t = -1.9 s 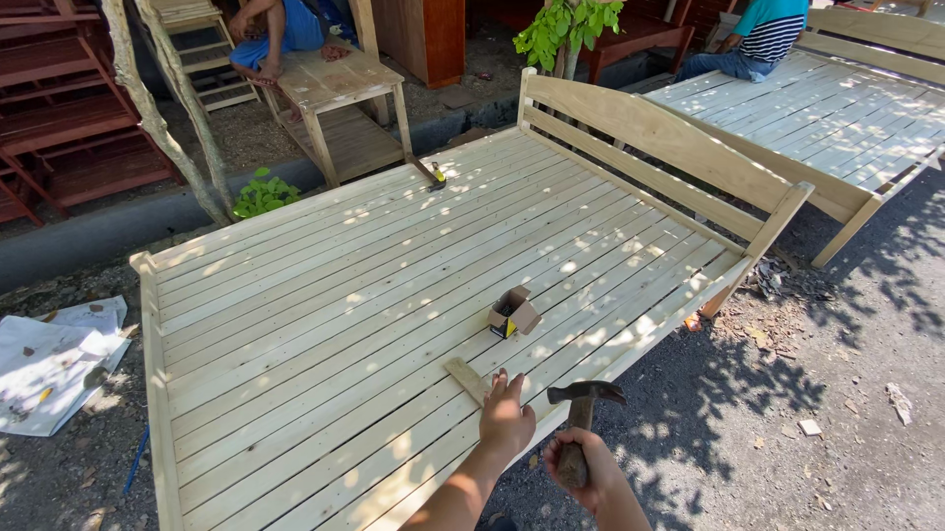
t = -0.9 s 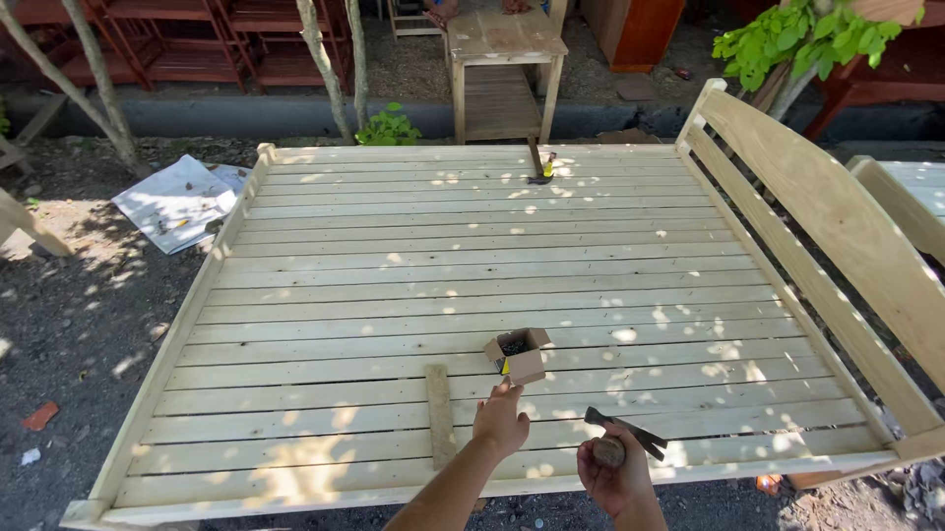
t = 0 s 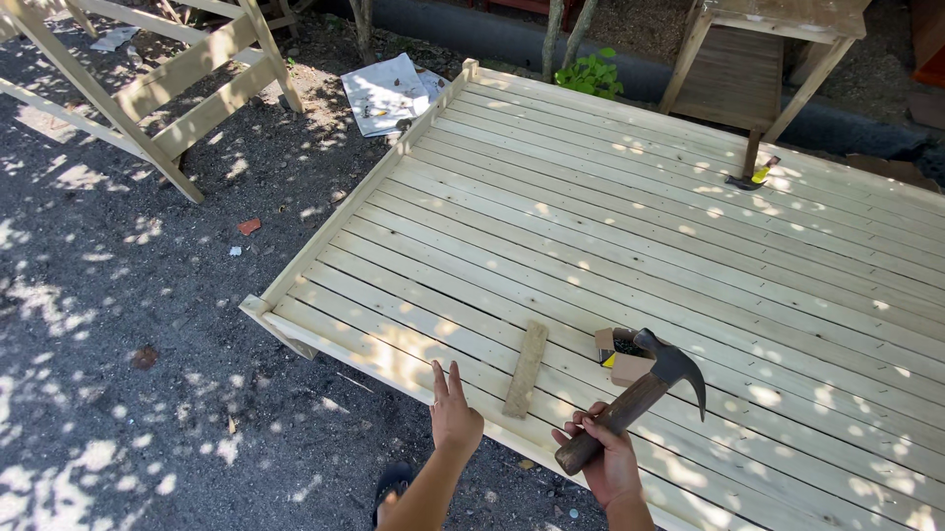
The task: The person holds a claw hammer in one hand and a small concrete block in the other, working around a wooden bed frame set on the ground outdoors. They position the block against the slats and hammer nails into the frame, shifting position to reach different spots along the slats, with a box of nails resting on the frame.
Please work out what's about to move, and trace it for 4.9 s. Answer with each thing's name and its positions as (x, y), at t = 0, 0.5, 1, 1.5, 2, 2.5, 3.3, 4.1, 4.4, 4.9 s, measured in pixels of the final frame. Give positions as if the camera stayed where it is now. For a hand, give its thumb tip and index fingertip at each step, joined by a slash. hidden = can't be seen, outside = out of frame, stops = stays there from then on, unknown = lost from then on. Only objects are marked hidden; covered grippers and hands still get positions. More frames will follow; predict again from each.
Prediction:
claw hammer with dark wooden handle: (638, 398) (581, 446) (525, 393) (524, 373) (531, 370) (523, 361) (517, 439) outside outside outside
left hand: (465, 412)/(454, 360) (400, 389)/(400, 338) (405, 390)/(409, 348) (424, 370)/(423, 334) (425, 365)/(421, 332) (435, 357)/(433, 329) (469, 348)/(480, 336) (554, 379)/(569, 375) (570, 394)/(583, 388) (603, 408)/(610, 389)
right hand: (586, 422)/(593, 411) (536, 463)/(544, 466) (497, 419)/(503, 423) (505, 394)/(509, 398) (510, 388)/(513, 393) (506, 379)/(508, 383) (498, 445)/(491, 455) outside outside outside

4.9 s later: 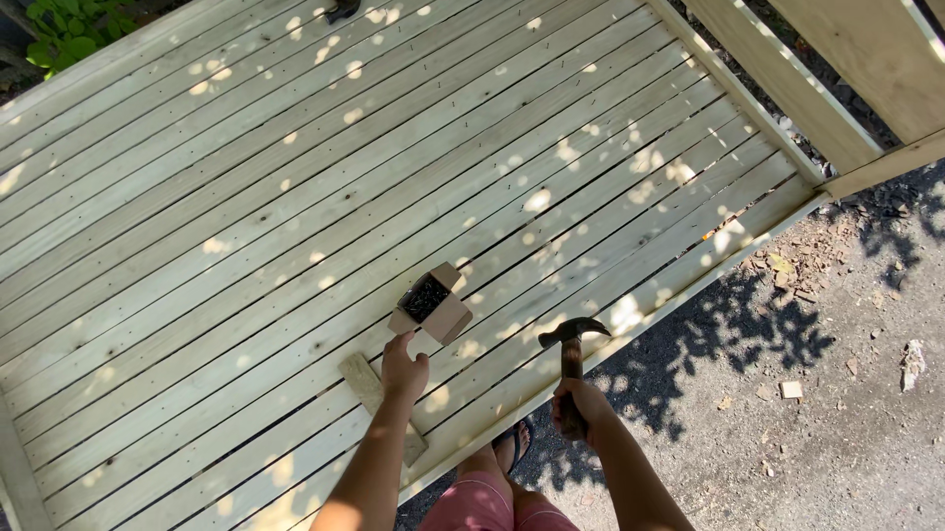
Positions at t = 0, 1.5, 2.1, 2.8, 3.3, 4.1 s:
claw hammer with dark wooden handle: (571, 366) (503, 325) (571, 282) (664, 245) (695, 252) (669, 279)
flat rectangular wooden block: (375, 400) (382, 367) (459, 317) (576, 251) (608, 264) (632, 277)
left hand: (423, 348)/(413, 325) (403, 361)/(362, 360) (421, 290)/(397, 314) (537, 224)/(492, 234) (639, 289)/(651, 263) (605, 292)/(600, 267)
right hand: (556, 389)/(557, 399) (484, 366)/(492, 364) (548, 298)/(553, 318) (649, 242)/(639, 263) (667, 252)/(662, 272) (652, 263)/(650, 302)

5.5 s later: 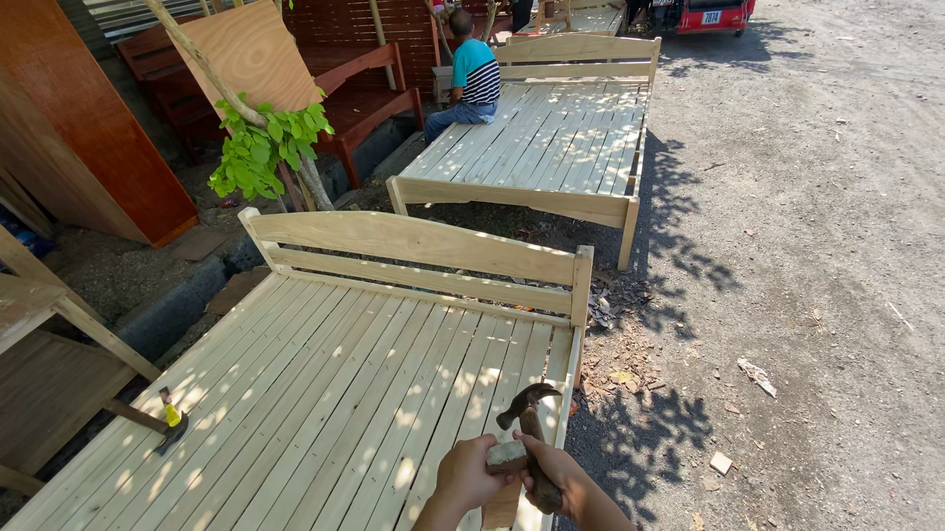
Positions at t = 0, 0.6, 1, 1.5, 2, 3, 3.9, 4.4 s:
claw hammer with dark wooden handle: (533, 435) (537, 437) (542, 435) (549, 435) (550, 437) (548, 449) (515, 426) (500, 449)
flat rectangular wooden block: (505, 460) (513, 462) (518, 462) (523, 459) (521, 463) (506, 474) outside outside
left hand: (515, 481)/(496, 462) (519, 483)/(501, 457) (525, 483)/(508, 456) (531, 479)/(522, 454) (534, 485)/(523, 458) (517, 491)/(507, 466) outside outside
right hand: (519, 432)/(522, 459) (526, 440)/(519, 457) (532, 442)/(525, 455) (538, 445)/(536, 458) (539, 447)/(537, 459) (540, 457)/(545, 473) (522, 442)/(524, 443) (522, 463)/(525, 465)

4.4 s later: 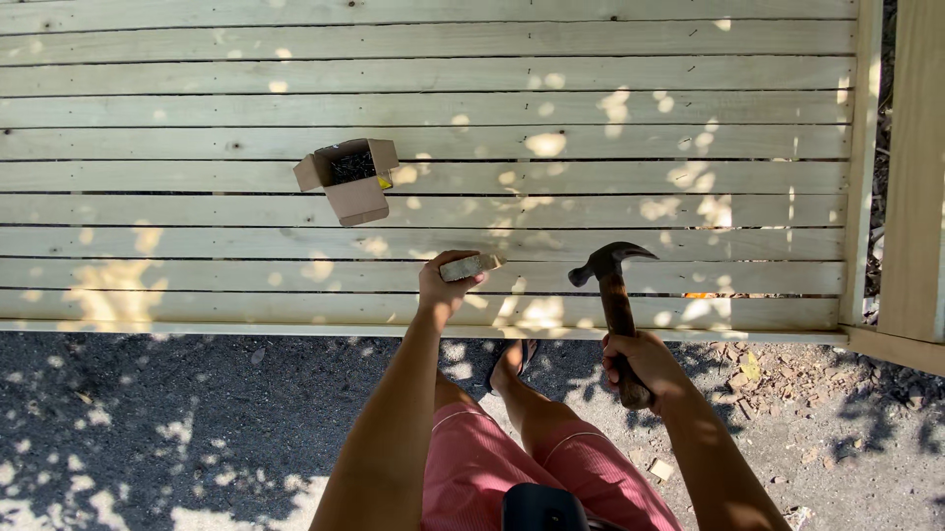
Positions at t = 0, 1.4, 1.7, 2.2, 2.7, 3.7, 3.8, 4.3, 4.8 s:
claw hammer with dark wooden handle: (617, 310) (510, 318) (506, 323) (495, 331) (479, 337) (577, 323) (601, 329) (586, 352) (561, 335)
left hand: (492, 265)/(484, 243) (486, 266)/(487, 255) (481, 265)/(489, 249) (480, 271)/(486, 253) (455, 260)/(474, 257) (476, 283)/(478, 261) (479, 282)/(481, 260) stops
right hand: (607, 345)/(605, 348) (516, 361)/(521, 348) (509, 359)/(516, 341) (503, 370)/(507, 359) (493, 370)/(498, 356) (549, 368)/(553, 367) (566, 363)/(570, 361) (556, 387)/(561, 384) (538, 368)/(544, 367)

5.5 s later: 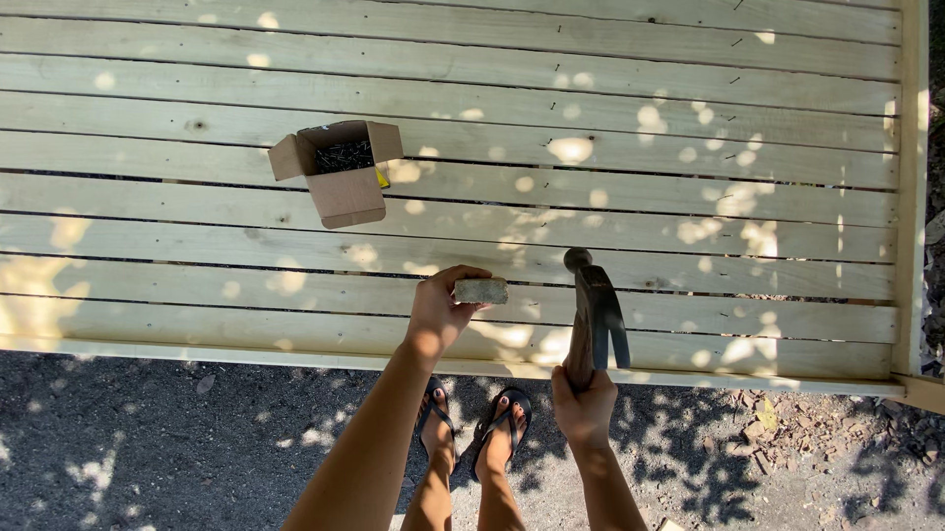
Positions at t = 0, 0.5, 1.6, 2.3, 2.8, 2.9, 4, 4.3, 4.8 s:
claw hammer with dark wooden handle: (586, 336) (592, 343) (570, 358) (590, 331) (606, 269) (603, 261) (556, 271) (562, 266) (584, 314)
flat rectangular wooden block: (480, 291) (481, 291) (474, 301) (469, 234) (485, 205) (497, 199) (482, 222) (487, 222) (491, 226)
left hand: (486, 299)/(490, 277) (490, 299)/(491, 277) (480, 309)/(490, 284) (479, 247)/(479, 230) (500, 223)/(489, 200) (505, 220)/(495, 197) (494, 236)/(496, 214) (500, 236)/(497, 217) (498, 241)/(492, 222)
right hand: (555, 368)/(559, 365) (558, 367)/(562, 369) (549, 388)/(554, 398) (567, 369)/(574, 379) (591, 330)/(595, 325) (592, 325)/(595, 324) (576, 334)/(585, 332) (580, 332)/(591, 332) (570, 357)/(571, 359)

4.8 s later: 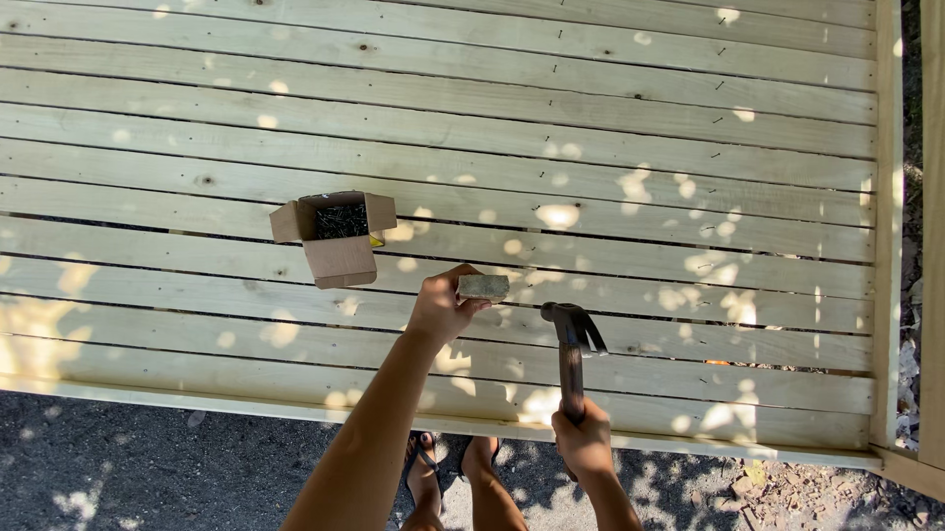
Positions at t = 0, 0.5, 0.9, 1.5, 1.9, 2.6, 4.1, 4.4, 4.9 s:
claw hammer with dark wooden handle: (571, 372) (563, 359) (556, 364) (579, 365) (566, 316) (539, 369) (565, 371) (567, 339) (463, 352)
flat rectangular wooden block: (483, 286) (479, 288) (484, 287) (481, 286) (481, 286) (488, 287) (450, 283) (456, 266) (456, 277)
left hand: (488, 301)/(483, 283) (484, 301)/(482, 284) (490, 302)/(486, 283) (486, 301)/(482, 284) (487, 301)/(480, 280) (485, 298)/(488, 284) (454, 288)/(463, 267) (468, 276)/(470, 259) (448, 291)/(454, 270)
right hand: (556, 414)/(558, 416) (550, 423)/(554, 428) (541, 425)/(544, 429) (554, 412)/(558, 408) (538, 352)/(541, 357) (532, 415)/(533, 421) (549, 410)/(552, 417) (557, 387)/(562, 392) (486, 404)/(492, 400)

